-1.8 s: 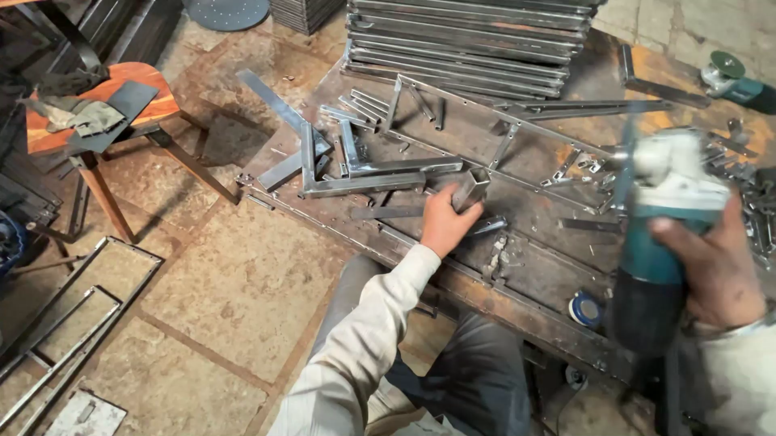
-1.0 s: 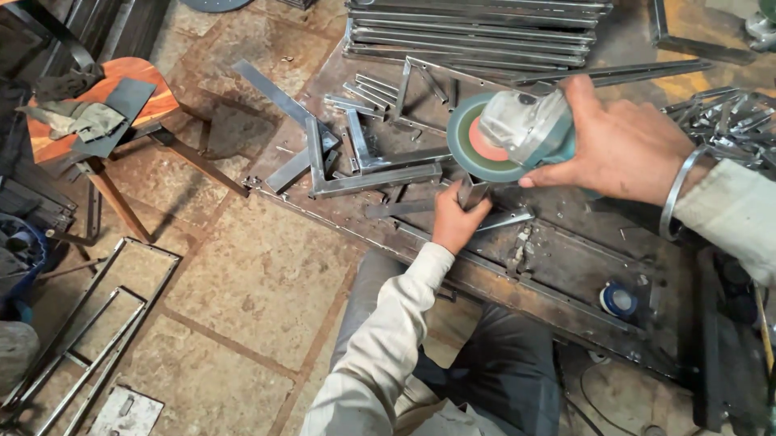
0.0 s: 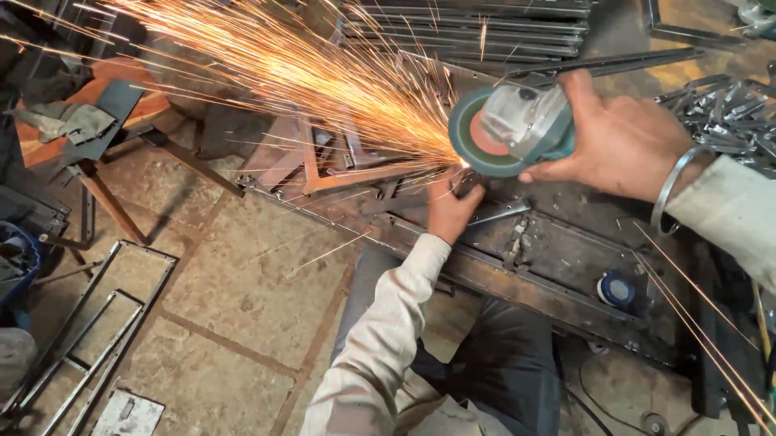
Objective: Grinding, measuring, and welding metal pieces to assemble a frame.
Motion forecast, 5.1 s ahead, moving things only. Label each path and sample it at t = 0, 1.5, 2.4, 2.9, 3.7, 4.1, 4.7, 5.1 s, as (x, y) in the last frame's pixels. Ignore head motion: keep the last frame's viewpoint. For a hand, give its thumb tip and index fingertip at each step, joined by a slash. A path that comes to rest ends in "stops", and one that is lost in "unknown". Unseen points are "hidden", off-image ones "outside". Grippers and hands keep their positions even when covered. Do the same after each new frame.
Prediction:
teal angle grinder: (533, 125) (520, 125) (512, 130) (601, 127) (545, 157) (561, 145) (548, 163) (545, 162)
right hand: (527, 181)/(576, 85) (522, 179)/(568, 86) (516, 181)/(548, 81) (591, 185)/(650, 87) (551, 209)/(575, 113) (567, 198)/(597, 96) (555, 218)/(580, 119) (551, 214)/(575, 113)

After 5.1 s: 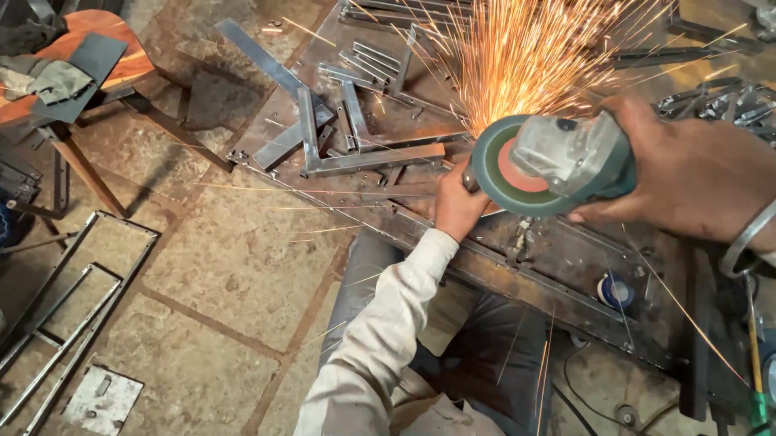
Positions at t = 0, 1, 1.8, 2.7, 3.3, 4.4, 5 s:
teal angle grinder: (576, 161) (581, 115) (633, 91) (679, 93) outside outside outside
L-shaped square steel tube: (469, 180) (480, 166) (471, 144) (478, 122) (497, 160) (454, 186) (521, 186)
left hand: (499, 179)/(488, 157) (497, 175)/(487, 164) (492, 155)/(477, 145) (494, 142)/(463, 124) (509, 171)/(495, 147) (437, 144)/(453, 167) (525, 228)/(524, 208)
right hand: (577, 217)/(615, 112) (578, 174)/(637, 70) (598, 160)/(684, 39) (620, 162)/(758, 54) (720, 235)/outside (611, 340)/(638, 347) (517, 260)/(532, 250)

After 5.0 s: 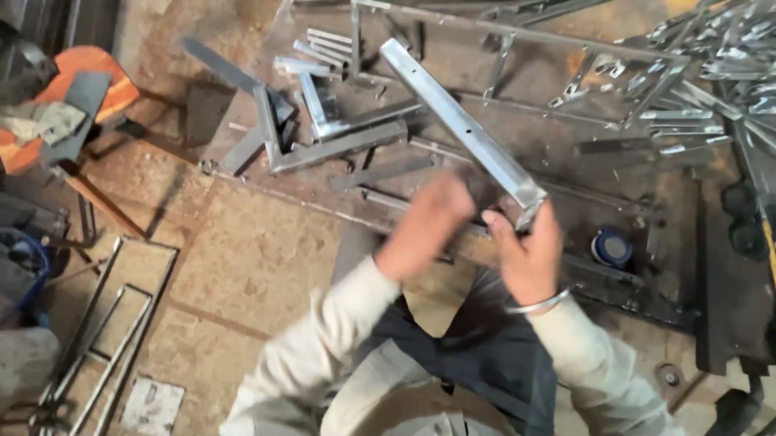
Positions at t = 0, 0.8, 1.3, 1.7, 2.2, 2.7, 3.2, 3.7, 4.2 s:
L-shaped square steel tube: (473, 136) (483, 151) (496, 191) (433, 189) (470, 200) (437, 209) (438, 208) (489, 206) (462, 206)
blue tape measure: (612, 247) (647, 227) (520, 266) (674, 273) (669, 214) (724, 222) (720, 225) hidden hidden
left hand: (464, 190)/(470, 164) (471, 206)/(455, 214) (494, 248)/(482, 232) (407, 237)/(405, 231) (427, 253)/(422, 247) (370, 257)/(371, 251) (371, 257)/(372, 251) (415, 260)/(412, 252) (385, 263)/(386, 253)
right hand: (487, 217)/(504, 201) (622, 225)/(647, 217) (492, 280)/(530, 229) (648, 262)/(652, 255) (651, 216)/(653, 217) (694, 224)/(713, 217) (695, 228)/(714, 222) unknown

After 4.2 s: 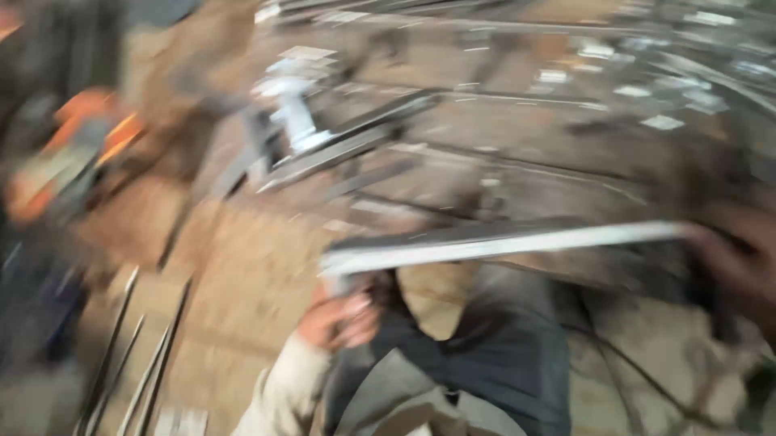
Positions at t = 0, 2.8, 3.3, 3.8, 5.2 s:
L-shaped square steel tube: (436, 239) (430, 267) (418, 290) (427, 291) (403, 184)
blue tape measure: hidden (682, 286) (674, 335) (671, 333) (708, 263)
left hand: (360, 304)/(363, 292) (370, 284)/(356, 250) (336, 319)/(351, 265) (344, 318)/(357, 269) (367, 240)/(399, 233)

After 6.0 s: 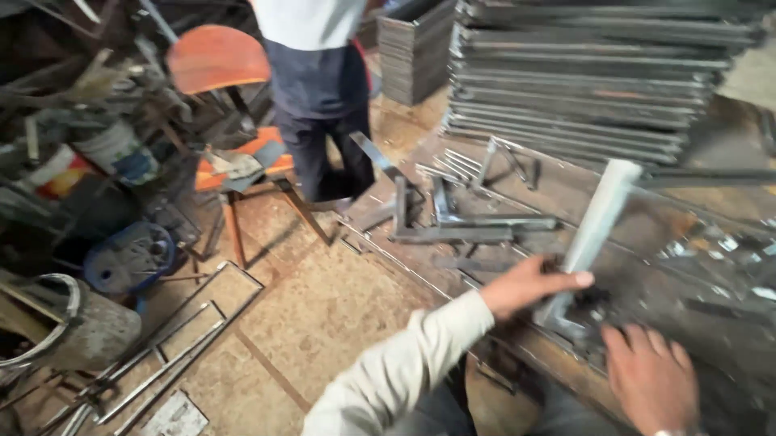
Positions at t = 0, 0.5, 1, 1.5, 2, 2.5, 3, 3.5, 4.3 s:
L-shaped square steel tube: (588, 242) (564, 261) (562, 279) (553, 276) (554, 289) (544, 301) (549, 265) (549, 276) (546, 283)
flat dark steel strip: (473, 263) (473, 263) (473, 263) (516, 290) (526, 266) (523, 288) (526, 292) (522, 294) (519, 291)
left hand: (583, 281)/(574, 267) (568, 280)/(566, 255) (547, 296)/(550, 259) (513, 284)/(511, 280) (526, 242)/(538, 217) (531, 250)/(554, 231) (528, 253)/(557, 235) stops
right hand: (603, 361)/(603, 324) (594, 357)/(616, 330) (556, 330)/(572, 302) (557, 326)/(557, 310) (560, 330)/(563, 317) (561, 333)/(556, 322) (565, 290)/(576, 253) (561, 277)/(566, 254) (562, 274)/(567, 251)

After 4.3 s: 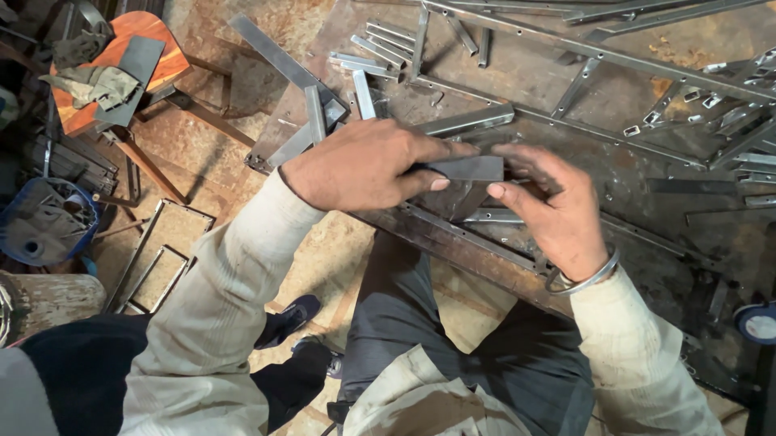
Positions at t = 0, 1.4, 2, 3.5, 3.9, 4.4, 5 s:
flat dark steel strip: (451, 170) (462, 158) (470, 161) (488, 149) (505, 174) (474, 160) (489, 158)
MIG welding torch: hidden hidden hidden outside (671, 431) (609, 351) (577, 292)
left hand: (440, 187)/(475, 148) (455, 174)/(471, 140) (461, 175)/(477, 144) (476, 167)/(474, 129) (485, 187)/(496, 148) (459, 168)/(476, 127) (467, 177)/(479, 139)
right hand: (492, 190)/(496, 152) (494, 177)/(498, 142) (592, 273)/(643, 228) outside (674, 391)/(683, 377) (623, 423)/(604, 378) (579, 350)/(572, 338)

